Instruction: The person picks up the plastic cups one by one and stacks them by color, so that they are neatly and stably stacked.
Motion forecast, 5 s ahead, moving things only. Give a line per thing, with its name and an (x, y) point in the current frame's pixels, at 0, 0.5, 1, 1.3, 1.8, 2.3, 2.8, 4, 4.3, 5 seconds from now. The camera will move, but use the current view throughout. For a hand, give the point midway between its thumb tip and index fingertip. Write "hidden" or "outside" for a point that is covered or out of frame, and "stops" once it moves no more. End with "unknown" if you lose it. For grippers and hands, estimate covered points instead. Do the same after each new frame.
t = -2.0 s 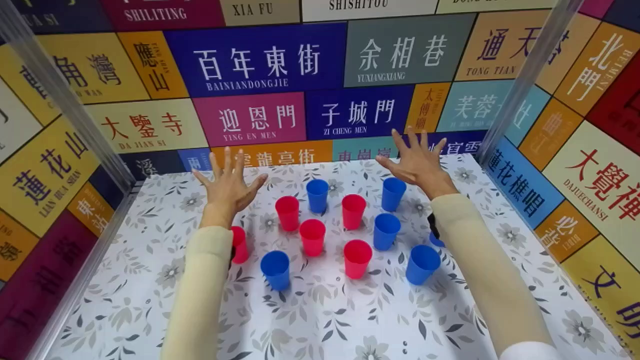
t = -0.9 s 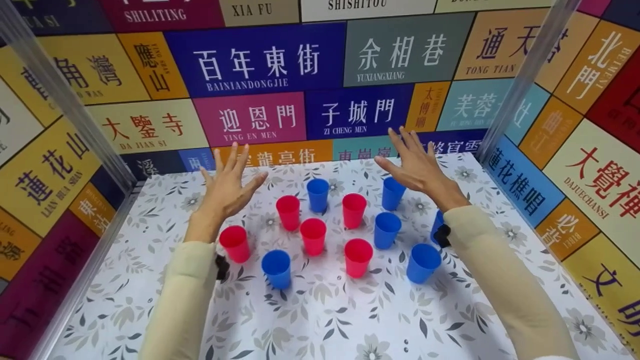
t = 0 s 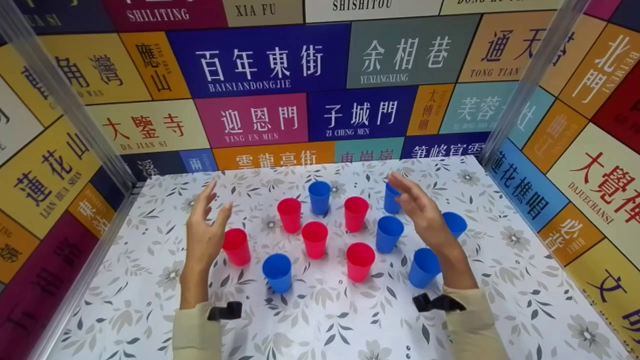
red plastic cup: (360, 261) (360, 261) (360, 261) (360, 261) (360, 261) (358, 257) (346, 247) (259, 206) (239, 210) (228, 230)
left hand: (230, 186) (228, 219) (235, 227) (240, 231) (241, 235) (241, 236) (240, 237) (242, 239) stops
right hand: (404, 178) (387, 212) (366, 236) (361, 248) (362, 252) (361, 247) (350, 237) (262, 195) (242, 200) (231, 217)

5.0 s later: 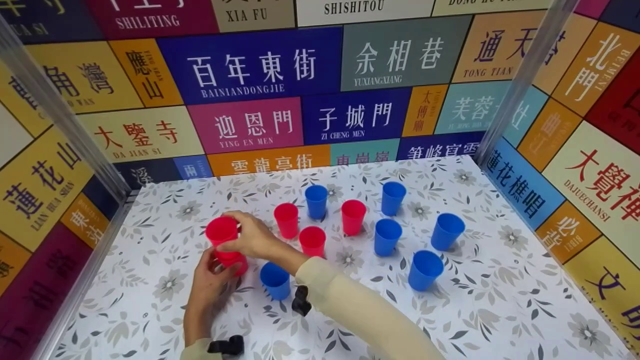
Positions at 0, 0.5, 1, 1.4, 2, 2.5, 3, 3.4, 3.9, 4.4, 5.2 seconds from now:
red plastic cup: (224, 238) (227, 241) (226, 246) (231, 253) stops
red plastic cup: (312, 241) (312, 241) (312, 241) (312, 241) (312, 241) (312, 241) (312, 241) (312, 241) (313, 243) (311, 240) (288, 224)
right hand: (227, 225) (230, 231) (230, 237) (236, 232) (276, 214) (321, 211) (323, 216) (321, 227) (319, 232) (316, 228) (296, 214)

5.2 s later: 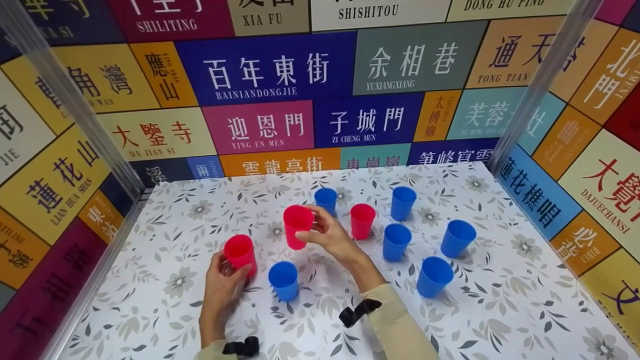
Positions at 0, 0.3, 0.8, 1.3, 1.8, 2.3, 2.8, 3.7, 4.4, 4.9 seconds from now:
red plastic cup: (298, 226) (284, 227) (256, 217) (232, 228) (229, 236) (232, 242) (239, 248) stops
right hand: (306, 216) (292, 215) (262, 203) (239, 213) (236, 222) (238, 228) (252, 219) (326, 189) (368, 183) (368, 184)

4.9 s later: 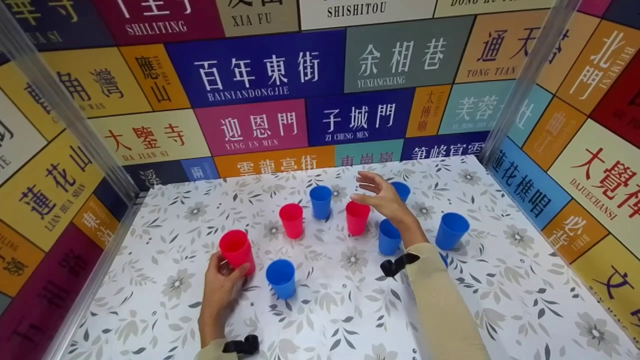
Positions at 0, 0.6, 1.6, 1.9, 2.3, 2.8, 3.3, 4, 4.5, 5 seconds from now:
red plastic cup: (357, 218) (357, 218) (358, 218) (357, 219) (354, 213) (349, 214) (336, 212) (313, 211) (289, 209) (257, 211)
right hand: (362, 180) (361, 187) (360, 204) (360, 206) (357, 200) (350, 201) (339, 198) (318, 196) (292, 195) (259, 196)

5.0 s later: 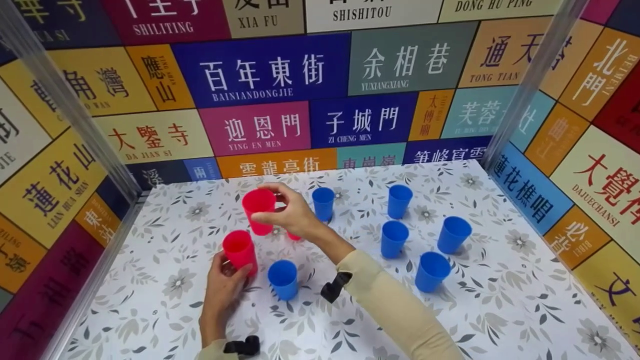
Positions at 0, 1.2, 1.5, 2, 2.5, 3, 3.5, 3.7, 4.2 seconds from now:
red plastic cup: (260, 211) (235, 235) (235, 239) (237, 245) stops
red plastic cup: (293, 236) (293, 236) (293, 236) (293, 236) (293, 236) (293, 236) (293, 236) (293, 236) (294, 222)
right hand: (263, 196) (236, 220) (237, 226) (248, 223) (275, 199) (297, 196) (299, 205) stops

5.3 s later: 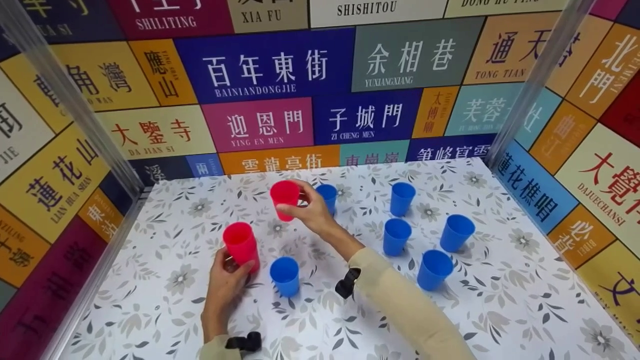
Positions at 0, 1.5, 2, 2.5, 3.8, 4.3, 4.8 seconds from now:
red plastic cup: (285, 200) (233, 217) (238, 221) (239, 236) stops
right hand: (290, 188) (240, 204) (242, 206) (243, 221) (307, 215) (395, 197) (455, 192)

